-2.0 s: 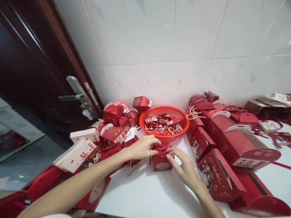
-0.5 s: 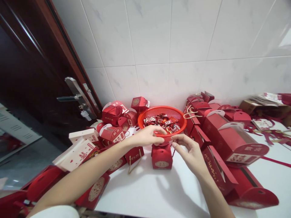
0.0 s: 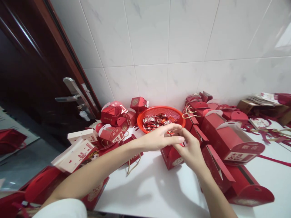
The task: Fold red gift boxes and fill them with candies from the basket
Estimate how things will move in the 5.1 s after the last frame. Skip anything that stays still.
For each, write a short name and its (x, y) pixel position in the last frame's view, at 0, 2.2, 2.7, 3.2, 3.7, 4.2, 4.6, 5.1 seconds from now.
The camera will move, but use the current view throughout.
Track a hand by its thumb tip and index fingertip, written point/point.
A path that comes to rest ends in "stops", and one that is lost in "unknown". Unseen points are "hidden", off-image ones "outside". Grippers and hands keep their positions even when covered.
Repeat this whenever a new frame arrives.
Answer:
small red gift box with ribbon handles: (172, 156) hidden (248, 150) stops
red gift box with twine handles: hidden (129, 123) (129, 123) (134, 127) (144, 139) (160, 161) (158, 162) (156, 159)
left hand: (184, 140)/(186, 131) (155, 170)/(162, 168) (141, 145)/(147, 143) (135, 133)/(138, 121) (133, 124)/(138, 123) (153, 142)/(157, 147) (156, 150)/(160, 151) (143, 168)/(156, 145)

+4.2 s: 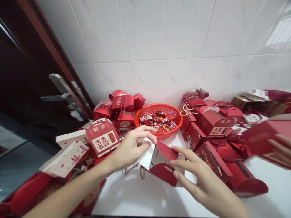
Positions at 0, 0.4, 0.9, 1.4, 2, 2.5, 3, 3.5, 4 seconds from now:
red gift box with twine handles: (161, 162) (158, 161) (155, 159) (154, 156) stops
red candy packet: hidden hidden hidden hidden hidden hidden (156, 121) (161, 129) (154, 156)
bunch of red and gold candies: hidden hidden hidden hidden hidden hidden (171, 125) (177, 134) (176, 134)
left hand: (152, 141)/(156, 147) (155, 149)/(159, 150) (142, 168)/(154, 143) (148, 125)/(151, 126) (155, 122)/(154, 119) (156, 115)/(153, 116) (163, 117)/(163, 119) (176, 125)/(173, 128) (149, 142)/(148, 143)
right hand: (175, 171)/(167, 164) (168, 160)/(165, 151) (164, 162)/(163, 151) (163, 142)/(161, 138) (169, 142)/(165, 142) (169, 142)/(165, 141) (168, 140)/(174, 125) (179, 134)/(177, 132) (175, 136)/(174, 131)

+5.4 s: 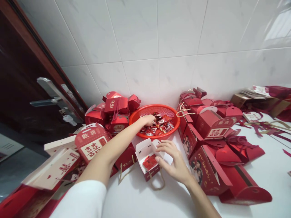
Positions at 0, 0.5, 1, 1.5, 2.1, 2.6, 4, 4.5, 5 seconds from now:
red gift box with twine handles: (150, 160) (149, 160) (149, 159) (149, 161) (154, 167) (155, 168) (163, 173) (176, 186) hidden
red and white wrapped candy: (151, 123) (152, 120) (146, 156) hidden hidden hidden hidden hidden hidden
left hand: (150, 125)/(157, 124) (151, 123)/(155, 124) (143, 140)/(149, 145) (133, 156)/(142, 154) (140, 171)/(145, 170) (149, 168)/(152, 153) (170, 153)/(175, 148) (190, 180)/(208, 160) (176, 179)/(187, 170)
right hand: (156, 157)/(154, 154) (155, 164)/(154, 146) (154, 167)/(158, 138) (154, 168)/(155, 141) (159, 158)/(159, 141) (157, 165)/(154, 150) (161, 155)/(162, 150) (189, 158)/(189, 147) unknown

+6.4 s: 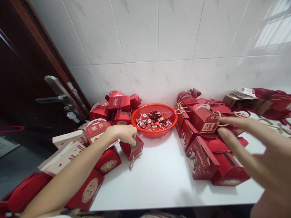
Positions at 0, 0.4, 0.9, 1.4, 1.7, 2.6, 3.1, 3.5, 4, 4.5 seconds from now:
red gift box with twine handles and gold emblem: (132, 147) (138, 147) (135, 146) (154, 152) (154, 152) (155, 153) (153, 148) stops
left hand: (132, 144)/(128, 147) (145, 157)/(145, 163) (141, 157)/(142, 154) (157, 163)/(157, 157) (161, 149)/(160, 146) (163, 156)/(160, 148) (160, 120)/(160, 119) (166, 118)/(164, 116) (168, 127)/(171, 124) (168, 125)/(168, 123)
right hand: (222, 131)/(220, 122) (162, 149)/(157, 147) (151, 150)/(145, 149) (161, 145)/(157, 143) (165, 153)/(164, 147) (158, 144)/(154, 144) (162, 139)/(159, 137) (165, 139)/(161, 139) stops

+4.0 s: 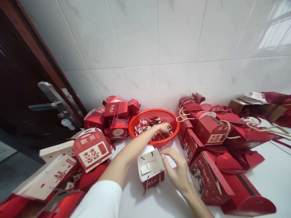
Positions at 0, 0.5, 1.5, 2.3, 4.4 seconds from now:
red gift box with twine handles and gold emblem: (151, 168) (151, 169) (150, 170) (148, 169) (149, 178)
handful of red and white candies: (167, 130) (166, 130) (151, 145) (147, 169) hidden
left hand: (169, 136)/(172, 133) (170, 134)/(169, 132) (154, 153)/(163, 151) (157, 133)/(158, 133) (142, 183)/(154, 165)
right hand: (164, 155)/(160, 157) (164, 155)/(159, 157) (156, 160)/(152, 161) (157, 159)/(156, 150) (161, 169)/(161, 152)

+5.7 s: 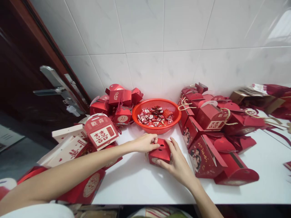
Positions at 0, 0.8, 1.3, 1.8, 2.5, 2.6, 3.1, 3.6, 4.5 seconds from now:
red gift box with twine handles and gold emblem: (160, 152) (256, 133) (229, 135) stops
red gift box with double happiness panel: (101, 132) (101, 132) (101, 132) (104, 131) (153, 154) (154, 152) (158, 144) (157, 144) (150, 152)
left hand: (159, 146)/(155, 145) (158, 159)/(166, 156) (142, 149)/(149, 144) (106, 118)/(107, 114) (151, 140)/(152, 142) (155, 139)/(155, 141) (163, 158)/(162, 156) (156, 149)/(154, 142) (147, 149)/(148, 143)
right hand: (158, 160)/(163, 140) (248, 132)/(256, 111) (225, 137)/(224, 124) (214, 164)/(213, 141) (166, 139)/(160, 131) (168, 137)/(161, 132) (164, 143)/(160, 144) (172, 144)/(170, 143) (160, 162)/(160, 144)

